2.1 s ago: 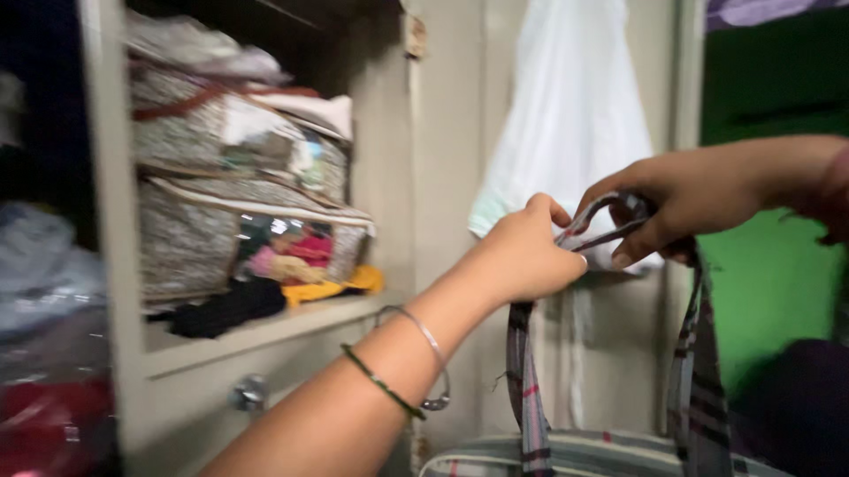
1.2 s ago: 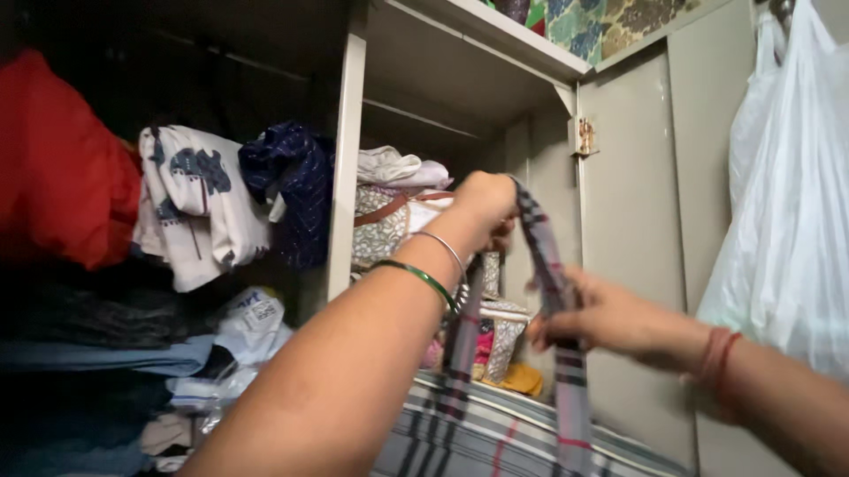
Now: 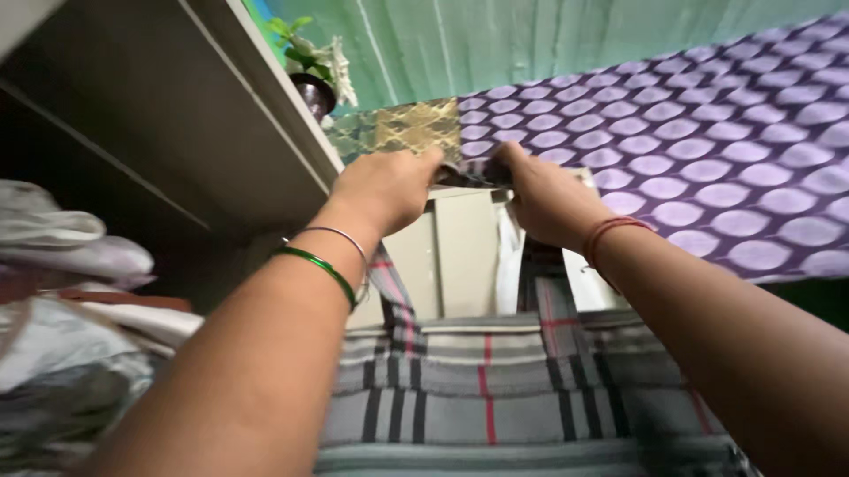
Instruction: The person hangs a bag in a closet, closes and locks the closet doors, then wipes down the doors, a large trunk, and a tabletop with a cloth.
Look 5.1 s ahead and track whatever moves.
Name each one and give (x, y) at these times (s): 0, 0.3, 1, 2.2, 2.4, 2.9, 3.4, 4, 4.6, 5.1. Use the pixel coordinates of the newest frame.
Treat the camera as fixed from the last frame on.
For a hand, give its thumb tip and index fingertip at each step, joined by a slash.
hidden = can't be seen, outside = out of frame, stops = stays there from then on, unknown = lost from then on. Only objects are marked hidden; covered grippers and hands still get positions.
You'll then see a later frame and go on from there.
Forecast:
grey plaid bag: (511, 397) (534, 415) (554, 348) (560, 334) (558, 339) (542, 329) (560, 332) (561, 332) (561, 344) (577, 394)
left hand: (421, 177)/(424, 171) (438, 195)/(431, 192) (472, 175)/(474, 172) (495, 189)/(493, 175) (496, 194)/(490, 176) (494, 194)/(490, 182) (499, 185)/(496, 181) (498, 185)/(499, 175) (496, 205)/(505, 194) (508, 252)/(503, 219)
right hand: (508, 189)/(495, 156) (477, 214)/(468, 203) (518, 181)/(517, 177) (524, 181)/(519, 176) (520, 192)/(517, 180) (517, 187)/(510, 178) (510, 187)/(515, 178) (521, 184)/(513, 175) (524, 186)/(514, 181) (536, 218)/(534, 214)

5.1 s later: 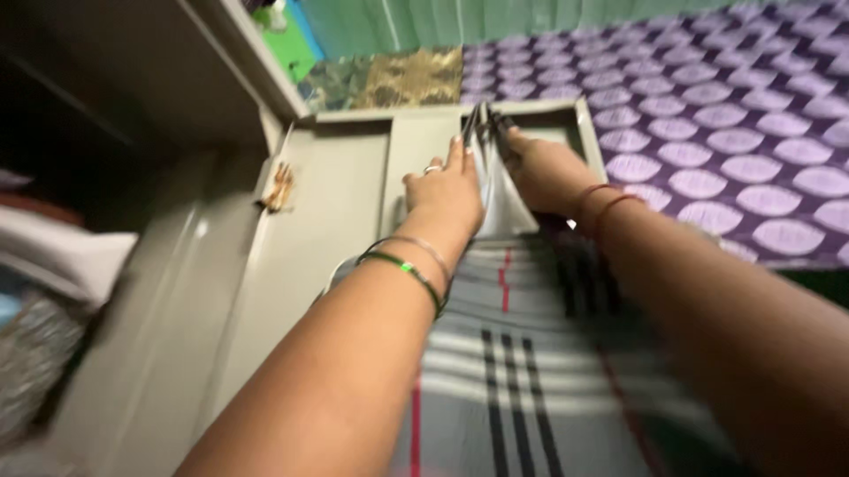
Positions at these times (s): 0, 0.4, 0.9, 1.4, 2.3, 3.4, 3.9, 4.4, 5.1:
grey plaid bag: (517, 371) (518, 434) (526, 464) outside hidden hidden hidden hidden hidden
rose-patterned closet door with handle: (358, 212) (358, 212) (358, 212) (358, 212) (493, 169) (207, 208) (193, 185) (243, 170) (294, 139)
left hand: (466, 191)/(466, 152) (445, 259)/(453, 225) (423, 336)/(410, 283) (373, 412)/(345, 342) unknown
right hand: (506, 152)/(507, 149) (536, 221)/(554, 179) (519, 265)/(552, 206) (619, 284)/(586, 303) (529, 223)/(624, 173) unknown

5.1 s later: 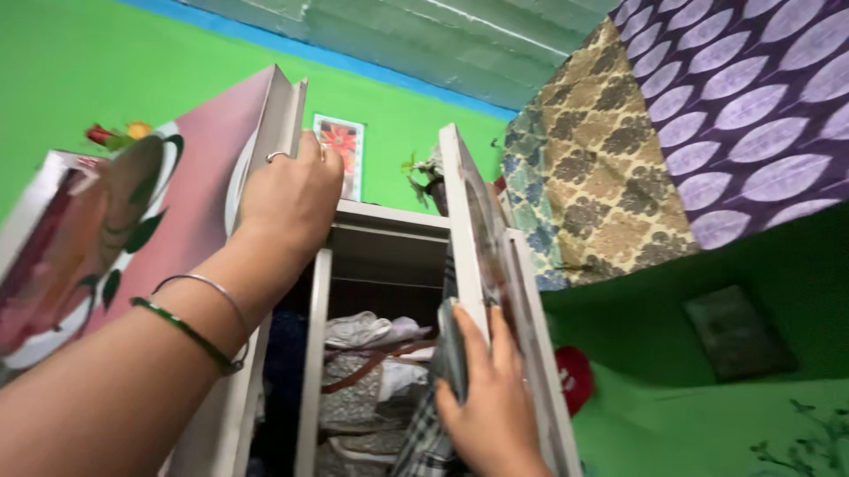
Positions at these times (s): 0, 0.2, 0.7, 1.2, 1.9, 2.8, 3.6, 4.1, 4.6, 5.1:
rose-patterned closet door with handle: (497, 305) (497, 303) (483, 335) (454, 348) (455, 381) (443, 398) (449, 463) outside outside outside
pink floral closet door: (159, 252) (178, 271) (97, 328) (102, 377) (144, 434) (213, 433) outside stops
left hand: (310, 188)/(314, 161) (332, 201)/(338, 175) (340, 244)/(347, 193) (372, 267)/(344, 234) (380, 282)/(351, 246) (379, 322)/(338, 284) (393, 408)/(368, 362) unknown
right hand: (444, 383)/(461, 298) (438, 398)/(452, 306) (383, 408)/(388, 346) (334, 424)/(387, 364) (351, 441)/(382, 380) outside/(349, 429) outside/(354, 468) outside outside outside

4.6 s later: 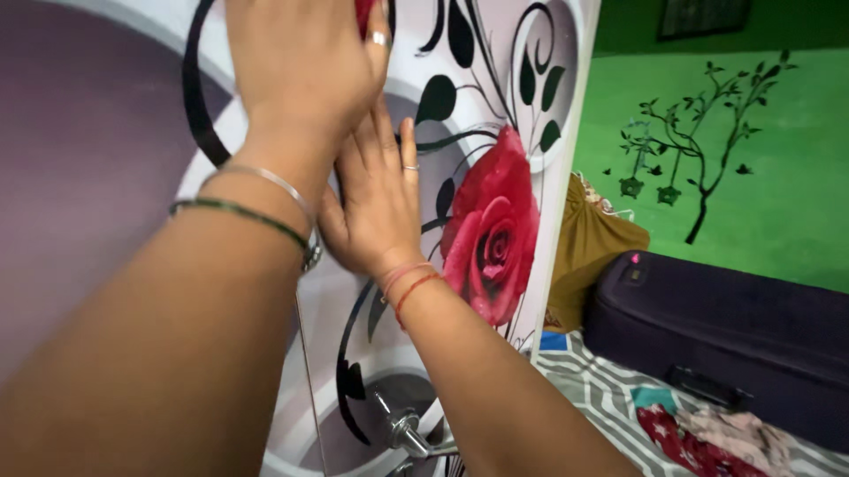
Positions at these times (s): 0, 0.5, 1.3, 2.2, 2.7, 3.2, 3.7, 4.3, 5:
rose-patterned closet door with handle: (444, 238) (437, 295) (438, 317) (429, 352) (425, 344) (432, 351) (427, 372) (427, 358) (443, 358)
right hand: (316, 179)/(333, 105) (342, 302)/(381, 220) (367, 370)/(397, 303) (423, 450)/(442, 460) (416, 454)/(432, 453) (417, 444)/(451, 468) (416, 420)/(437, 459) (417, 420)/(442, 459) (419, 417)/(446, 458)

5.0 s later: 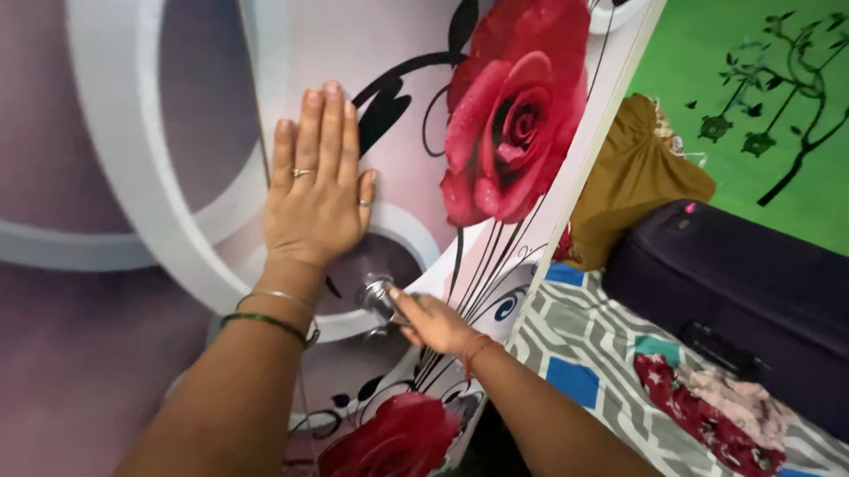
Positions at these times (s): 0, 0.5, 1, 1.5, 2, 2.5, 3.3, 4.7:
rose-patterned closet door with handle: (424, 232) (418, 237) (429, 208) (430, 230) (424, 239) (419, 244) (466, 185) (466, 185)
silver door handle: (391, 305) (388, 305) (391, 302) (392, 308) (393, 305) (410, 308) hidden hidden
left hand: (369, 167)/(340, 101) (366, 173)/(340, 108) (397, 210)/(376, 138) (399, 216)/(384, 142) (399, 215)/(381, 141) (395, 219)/(379, 145) (601, 185)/(648, 104) (715, 332)/(723, 309)
right hand: (393, 290)/(414, 337) (394, 302)/(410, 329) (401, 302)/(415, 321) (402, 302)/(405, 328) (393, 295)/(420, 313) (447, 283)/(452, 256) (818, 265)/(843, 211) outside

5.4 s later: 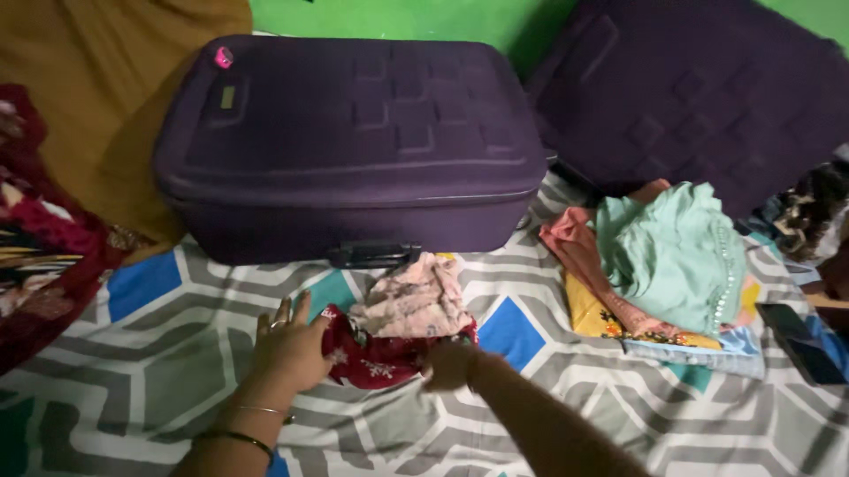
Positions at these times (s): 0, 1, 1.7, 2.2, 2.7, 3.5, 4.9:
red cloth with white pattern: (382, 358) (363, 33) hidden hidden hidden hidden hidden
left hand: (330, 360)/(326, 313) (321, 34)/(282, 30) unknown
right hand: (427, 393)/(422, 377) outside unknown

